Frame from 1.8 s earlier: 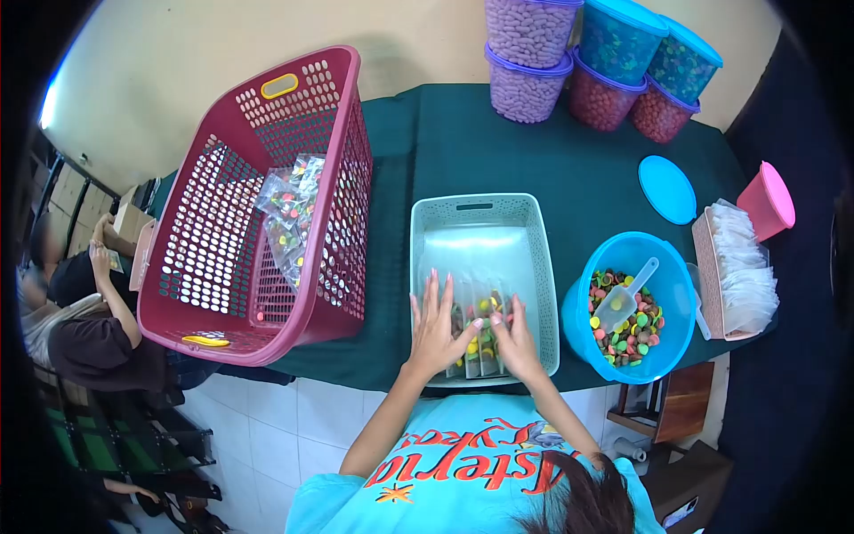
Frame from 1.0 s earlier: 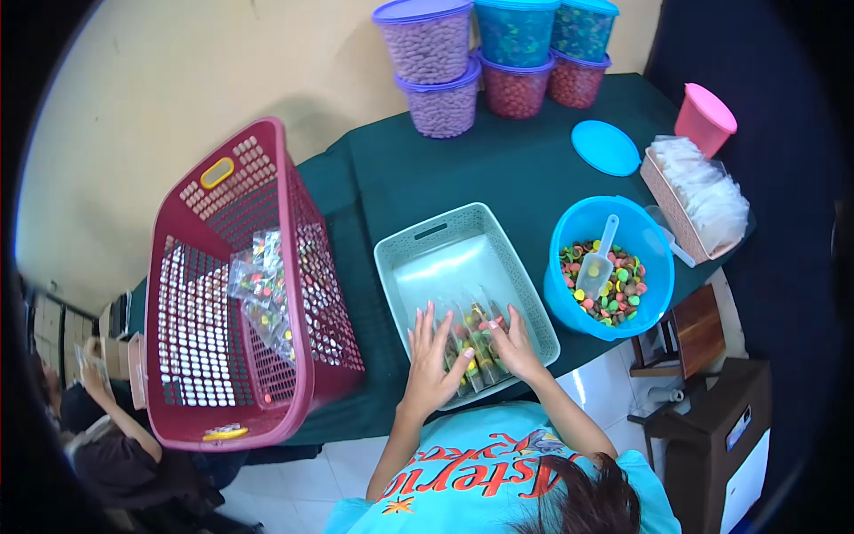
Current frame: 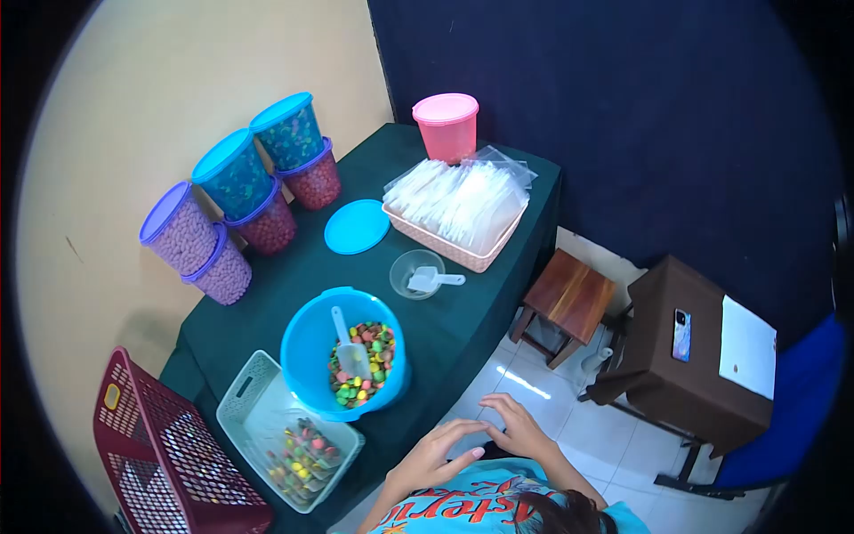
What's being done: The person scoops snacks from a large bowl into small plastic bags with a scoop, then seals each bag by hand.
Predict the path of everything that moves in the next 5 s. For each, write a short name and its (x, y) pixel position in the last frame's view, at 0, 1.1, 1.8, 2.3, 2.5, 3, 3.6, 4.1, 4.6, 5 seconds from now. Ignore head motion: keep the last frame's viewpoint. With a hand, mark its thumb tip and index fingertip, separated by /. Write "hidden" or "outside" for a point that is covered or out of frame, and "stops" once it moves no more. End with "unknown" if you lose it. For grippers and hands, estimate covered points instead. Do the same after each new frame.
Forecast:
clear plastic zip bag: hidden hidden (497, 210) (485, 194) (467, 192) (478, 373) (480, 485) (377, 518) (328, 429) (307, 446)
left hand: (478, 452)/(482, 425) (507, 263)/(503, 253) (495, 237)/(486, 231) (503, 251)/(490, 246) (504, 250)/(488, 244) (509, 405)/(421, 377) (524, 524)/(407, 521) outside (365, 437)/(315, 409) (342, 456)/(297, 420)
right hand: (484, 425)/(483, 405) (518, 232)/(516, 225) (503, 211)/(508, 205) (502, 185)/(499, 176) (492, 182)/(487, 178) (499, 348)/(488, 357) (490, 475)/(489, 474) (398, 460)/(424, 450) (348, 427)/(323, 424) (328, 458)/(310, 454)

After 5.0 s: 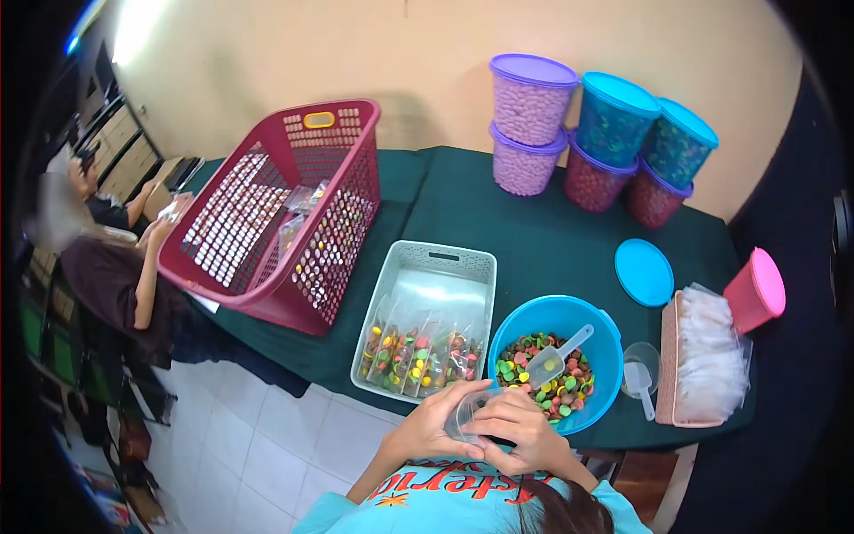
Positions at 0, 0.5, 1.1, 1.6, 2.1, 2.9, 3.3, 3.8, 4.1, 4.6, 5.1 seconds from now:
clear plastic zip bag: (471, 417) (456, 417) (499, 431) (508, 425) (523, 434) (493, 398) (484, 388) (482, 368) (484, 371) (493, 392) (504, 381)
translucent plastic scoop: (554, 359) (554, 359) (554, 359) (554, 359) (554, 359) (551, 371) (547, 332) (536, 337) (522, 368) (563, 390) (564, 367)
left hand: (483, 457)/(486, 383) (453, 457)/(482, 389) (443, 462)/(479, 385) (468, 471)/(485, 408) (539, 476)/(523, 402) (504, 442)/(492, 370) (470, 422)/(503, 358) (464, 398)/(506, 346) (470, 401)/(505, 345) (492, 432)/(501, 362) (522, 416)/(496, 352)
right hand: (476, 448)/(471, 431) (447, 446)/(449, 431) (547, 457)/(545, 449) (561, 430)/(558, 428) (546, 443)/(550, 441) (570, 367)/(568, 355) (565, 335)/(562, 331) (549, 338)/(540, 328) (540, 363)/(532, 356) (575, 371)/(562, 374) (567, 347)/(557, 349)

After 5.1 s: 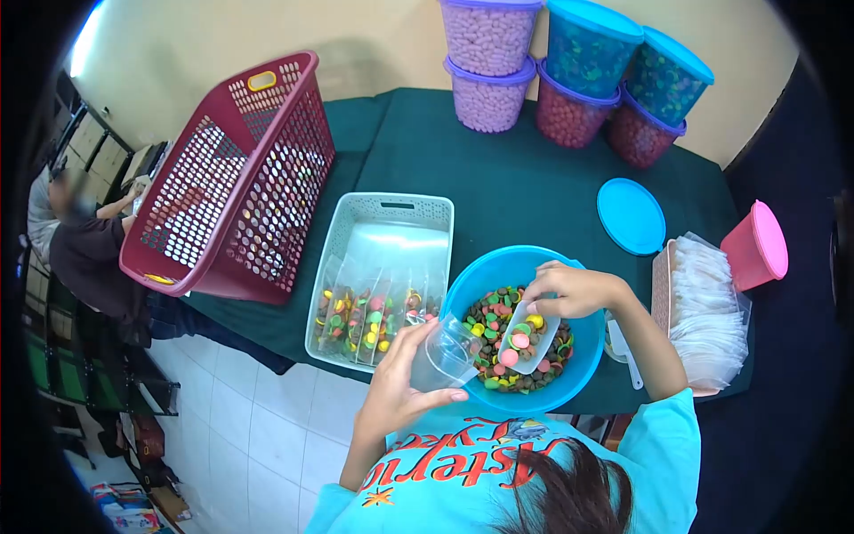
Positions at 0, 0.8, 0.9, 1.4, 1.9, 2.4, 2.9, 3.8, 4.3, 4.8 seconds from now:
clear plastic zip bag: (444, 358) (475, 338) (477, 338) (437, 323) (414, 351) (418, 375) (434, 363) (456, 340) (406, 350) (403, 392)
translucent plastic scoop: (530, 332) (533, 295) (535, 298) (524, 313) (481, 311) (532, 335) (526, 357) (533, 309) (525, 306) (502, 326)
left hand: (467, 401)/(434, 322) (482, 390)/(482, 295) (480, 389)/(486, 295) (442, 373)/(443, 284) (435, 400)/(411, 315) (446, 419)/(409, 340) (442, 417)/(435, 324) (471, 388)/(478, 305) (428, 401)/(397, 310) (432, 443)/(388, 354)
right hand: (531, 310)/(522, 311) (548, 303)/(561, 293) (553, 304)/(567, 300) (544, 310)/(534, 290) (491, 310)/(495, 309) (533, 319)/(534, 320) (531, 342)/(527, 343) (523, 341)/(534, 329) (545, 304)/(548, 294) (515, 325)/(506, 310)

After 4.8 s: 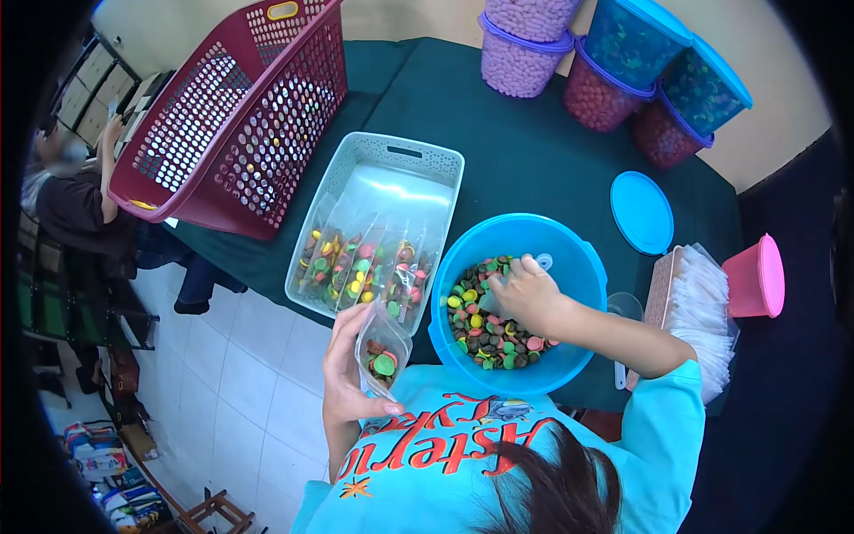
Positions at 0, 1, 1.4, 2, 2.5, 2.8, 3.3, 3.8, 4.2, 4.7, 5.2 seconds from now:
clear plastic zip bag: (383, 354) (427, 301) (443, 295) (445, 315) (439, 346) (428, 333) (448, 305) (459, 296) (463, 300) (436, 313) (397, 301)
translucent plastic scoop: (496, 296) (507, 353) (552, 300) (515, 263) (500, 279) (526, 315) (510, 352) (547, 315) (513, 278) (512, 278) (512, 321)
left hand: (408, 416)/(373, 309) (410, 370)/(434, 250) (440, 354)/(452, 251) (459, 357)/(440, 271) (461, 394)/(436, 305) (448, 387)/(426, 290) (446, 365)/(459, 263) (457, 354)/(468, 248) (469, 352)/(471, 253) (457, 358)/(429, 262) (309, 273)/(404, 225)
right hand: (510, 298)/(503, 280) (534, 355)/(509, 329) (577, 303)/(574, 274) (554, 260)/(553, 233) (504, 288)/(504, 272) (537, 319)/(533, 311) (526, 343)/(516, 336) (570, 311)/(562, 305) (543, 283)/(554, 260) (543, 259)/(520, 255) (538, 311)/(542, 290)

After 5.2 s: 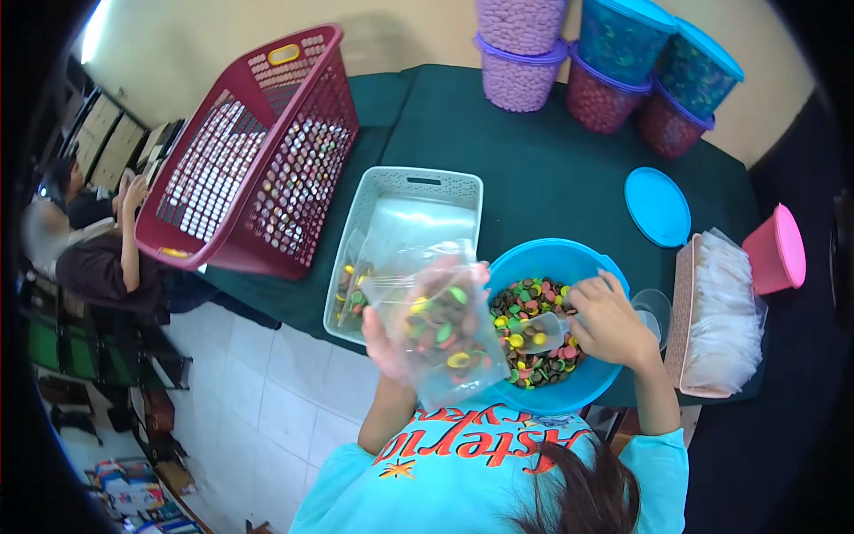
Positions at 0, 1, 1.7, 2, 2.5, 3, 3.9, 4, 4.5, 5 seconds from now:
clear plastic zip bag: (436, 324) (614, 383) (648, 366) (629, 348) (540, 314) (562, 346) (528, 394) (527, 395) (536, 378) (532, 378)
left hand: (352, 307)/(435, 254) (465, 279)/(507, 250) (448, 332)/(493, 292) (476, 345)/(504, 301) (516, 283)/(534, 258) (545, 297)/(556, 296) (522, 380)/(523, 370) (521, 380)/(524, 370) (527, 393)/(527, 350) (534, 355)/(533, 348)
right hand: (568, 319)/(569, 298) (630, 423)/(629, 378) (669, 393)/(656, 356) (656, 392)/(649, 340) (531, 370)/(558, 316) (611, 315)/(597, 311) (536, 382)/(545, 372) (535, 386)/(545, 373) (540, 368)/(547, 359) (547, 360)/(552, 358)

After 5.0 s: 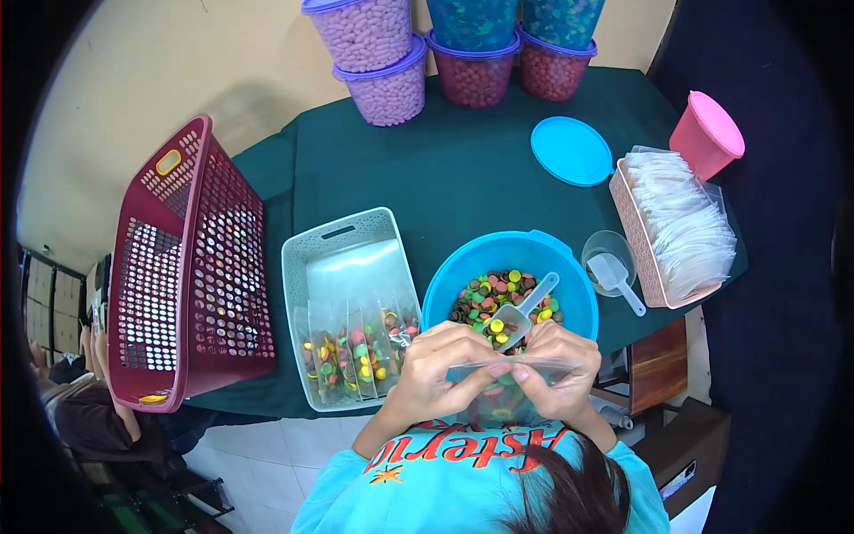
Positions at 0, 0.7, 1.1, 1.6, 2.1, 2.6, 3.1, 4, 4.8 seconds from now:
clear plastic zip bag: (504, 390) (530, 410) (550, 418) (469, 397) (481, 453) (400, 391) (381, 327) (364, 346) (365, 352)
bunch of filled snack bags: (355, 354) (355, 354) (355, 354) (355, 354) (353, 349) (344, 346) (333, 347) (327, 357) (338, 359)
left hand: (497, 367)/(493, 363) (509, 403)/(518, 391) (511, 426)/(517, 405) (359, 388)/(353, 343) (417, 383)/(431, 351) (379, 388)/(387, 354) (380, 388)/(385, 354) (299, 368)/(274, 343) (313, 363)/(294, 337)
right hand: (512, 368)/(514, 365) (571, 379)/(586, 372) (573, 421)/(560, 387) (468, 430)/(473, 397) (475, 480)/(513, 447) (390, 419)/(417, 401) (396, 333)/(405, 312) (350, 362)/(386, 329) (352, 373)/(387, 333)

